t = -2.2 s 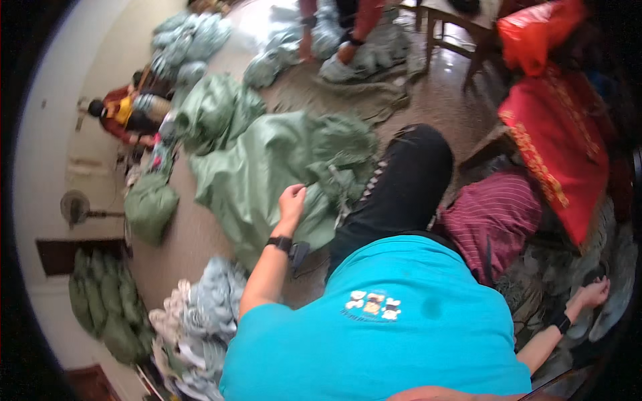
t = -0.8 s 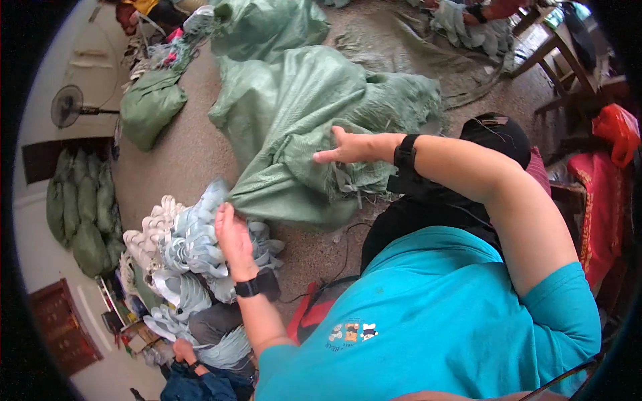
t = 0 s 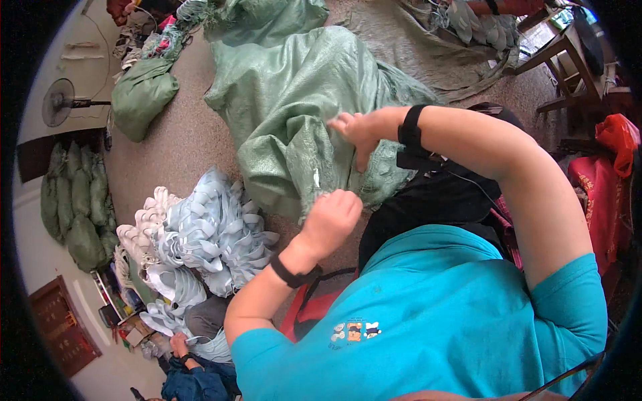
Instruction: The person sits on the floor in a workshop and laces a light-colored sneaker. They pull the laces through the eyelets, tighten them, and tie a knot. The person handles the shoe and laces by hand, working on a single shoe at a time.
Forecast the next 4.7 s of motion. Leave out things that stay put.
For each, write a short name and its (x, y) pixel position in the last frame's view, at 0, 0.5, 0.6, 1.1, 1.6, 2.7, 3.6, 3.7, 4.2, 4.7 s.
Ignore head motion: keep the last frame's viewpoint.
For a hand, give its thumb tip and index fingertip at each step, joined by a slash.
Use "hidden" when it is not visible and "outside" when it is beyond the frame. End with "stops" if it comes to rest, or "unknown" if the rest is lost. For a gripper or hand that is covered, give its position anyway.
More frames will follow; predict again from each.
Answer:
green woven sack: (311, 115) (304, 110) (303, 106) (306, 129) (305, 104) (327, 91) (289, 126) (280, 131) (291, 105) (322, 87)
bundle of pale blue shoe uppers: hidden hidden hidden hidden (319, 145) (342, 120) (339, 163) (329, 173) (372, 148) (438, 117)
left hand: (351, 213)/(354, 202) (373, 162)/(372, 138) (366, 152)/(355, 126) (264, 245)/(254, 239) (262, 161)/(253, 158) (323, 132)/(313, 140) (314, 237)/(298, 224) (293, 238)/(278, 230) (247, 159)/(241, 162) (349, 122)/(350, 90)
right hand: (349, 166)/(336, 136) (309, 61)/(321, 65) (315, 59)/(324, 67) (369, 126)/(357, 116) (333, 5)/outside (393, 137)/(389, 121) (366, 103)/(371, 98) (374, 92)/(372, 98) (514, 66)/(509, 69) (519, 50)/(514, 52)

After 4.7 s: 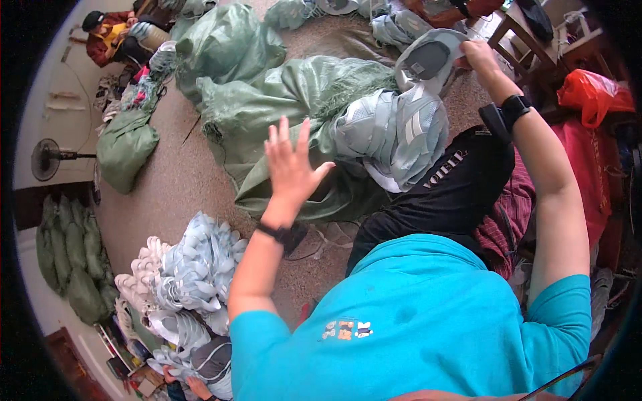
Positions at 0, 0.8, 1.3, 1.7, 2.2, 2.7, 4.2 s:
green woven sack: (281, 125) (275, 139) (316, 113) stops
bundle of pale blue shoe uppers: (396, 130) (380, 131) (436, 96) (472, 92) (347, 111) (356, 138) (356, 138)
left hand: (311, 153)/(305, 123) (254, 154)/(248, 139) (366, 115)/(390, 101) (387, 107)/(419, 98) (312, 167)/(322, 162) (367, 177)/(368, 173) (377, 149)/(377, 152)
right hand: (459, 44)/(455, 48) (493, 35)/(450, 26) unknown

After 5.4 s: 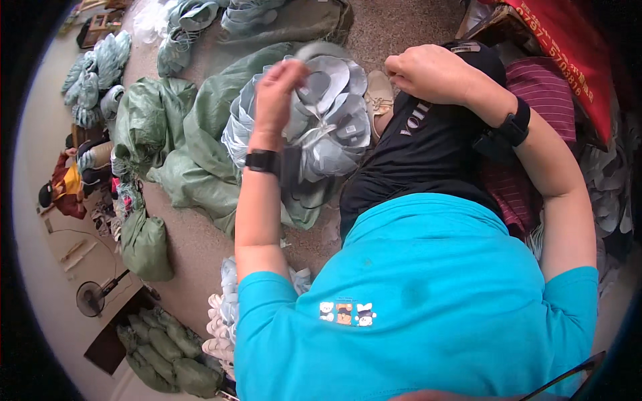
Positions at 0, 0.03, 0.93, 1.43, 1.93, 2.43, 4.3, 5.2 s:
pale blue sneaker upper: hidden hidden hidden hidden (359, 139) (327, 108) (518, 113) (517, 111)
left hand: (302, 81)/(305, 79) (282, 65)/(288, 62) (333, 86)/(333, 92) (362, 138)/(360, 136) (362, 137)/(356, 138) (272, 82)/(289, 80) (534, 72)/(532, 77) (549, 71)/(540, 70)
right hand: (395, 79)/(401, 72) (395, 79)/(401, 72) (392, 83)/(397, 76) (399, 82)/(404, 74) (406, 82)/(410, 74) (379, 96)/(342, 32) (556, 99)/(552, 100) (548, 103)/(543, 104)

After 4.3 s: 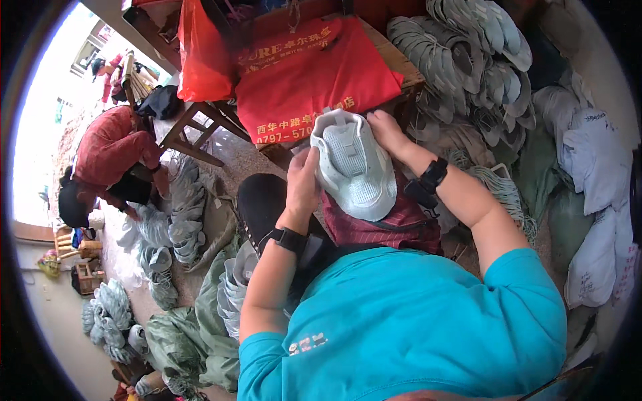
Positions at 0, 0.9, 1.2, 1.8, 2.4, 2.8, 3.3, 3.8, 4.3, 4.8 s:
pale blue sneaker upper: (353, 165) (352, 165) (338, 169) (336, 169) (356, 164) (347, 158) (347, 158) (347, 165) stops
pale blue shoelace: hidden hidden hidden hidden (439, 175) (397, 166) (371, 182) (353, 169) stops
left hand: (312, 148)/(322, 145) (317, 133)/(318, 136) (305, 135)/(306, 135) (301, 137)/(302, 137) (340, 151)/(344, 130) (362, 200)/(369, 202) (371, 194)/(373, 200) (347, 180)/(344, 168) (350, 184)/(348, 169) (352, 185)/(350, 169)
right hand: (364, 116)/(366, 118) (365, 127)/(366, 129) (423, 189)/(427, 188) (461, 188)/(462, 187) (440, 170)/(441, 172) (439, 140)/(437, 138) (382, 173)/(364, 164) (372, 165)/(372, 161) (365, 170)/(365, 167) (368, 170)/(369, 165)

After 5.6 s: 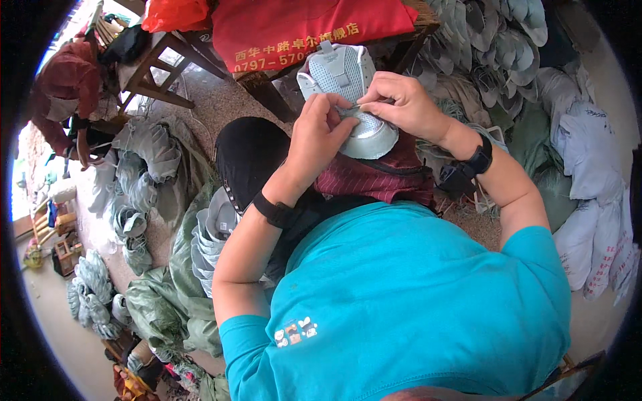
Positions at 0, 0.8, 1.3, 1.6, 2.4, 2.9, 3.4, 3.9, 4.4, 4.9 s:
pale blue sneaker upper: (348, 100) (354, 88) (350, 84) (350, 87) (350, 91) (345, 100) (345, 100) (349, 100) stops
pale blue shoelace: (353, 110) (382, 93) (373, 83) (367, 86) (363, 88) (234, 176) (345, 109) (382, 108) (362, 106) (350, 107)
left hand: (352, 122)/(346, 105) (368, 111)/(365, 102) (364, 104)/(364, 96) (356, 101)/(358, 93) (349, 98)/(342, 91) (148, 237)/(146, 232) (282, 105)/(297, 106) (337, 120)/(334, 134) (336, 114)/(339, 129) (331, 116)/(327, 96)
right hand: (369, 107)/(370, 103) (389, 83)/(392, 82) (379, 75)/(378, 72) (378, 76)/(383, 76) (371, 82)/(372, 81) (392, 90)/(394, 88) (436, 107)/(437, 110) (505, 129)/(503, 127) (398, 83)/(390, 81) (379, 101)/(385, 105)

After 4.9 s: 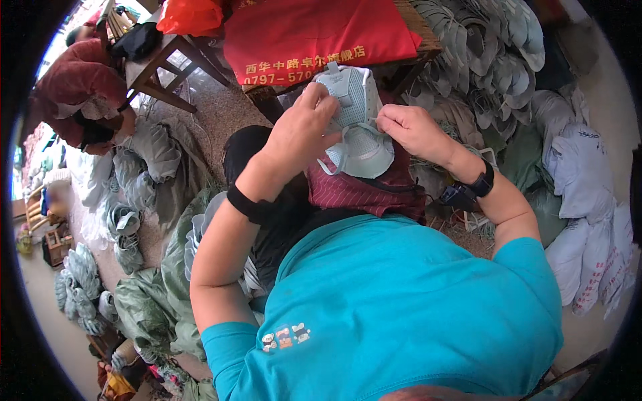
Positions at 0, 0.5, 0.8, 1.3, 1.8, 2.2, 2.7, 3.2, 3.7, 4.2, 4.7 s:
pale blue sneaker upper: (354, 120) (351, 119) (349, 121) (352, 120) (357, 119) (357, 119) (355, 123) (350, 122) (330, 127) (345, 120) (346, 120)
pale blue shoelace: (353, 127) (342, 135) (343, 133) (359, 127) (357, 118) (363, 122) (366, 117) (338, 60) (357, 103) (324, 86) (321, 82)
left hand: (334, 134)/(332, 115) (329, 141)/(329, 126) (330, 140)/(327, 129) (340, 127)/(336, 124) (339, 81)/(343, 94) (330, 83)/(340, 88) (341, 95)/(334, 75) (333, 81)/(351, 73) (381, 179)/(375, 207) (329, 129)/(316, 138) (334, 128)/(330, 133)
right hand: (380, 123)/(385, 127) (373, 129)/(377, 123) (373, 119)/(350, 99) (378, 120)/(361, 105) (386, 124)/(371, 108) (372, 119)/(376, 110) (353, 73)/(349, 78) outside outside (368, 125)/(363, 116) (369, 123)/(367, 116)

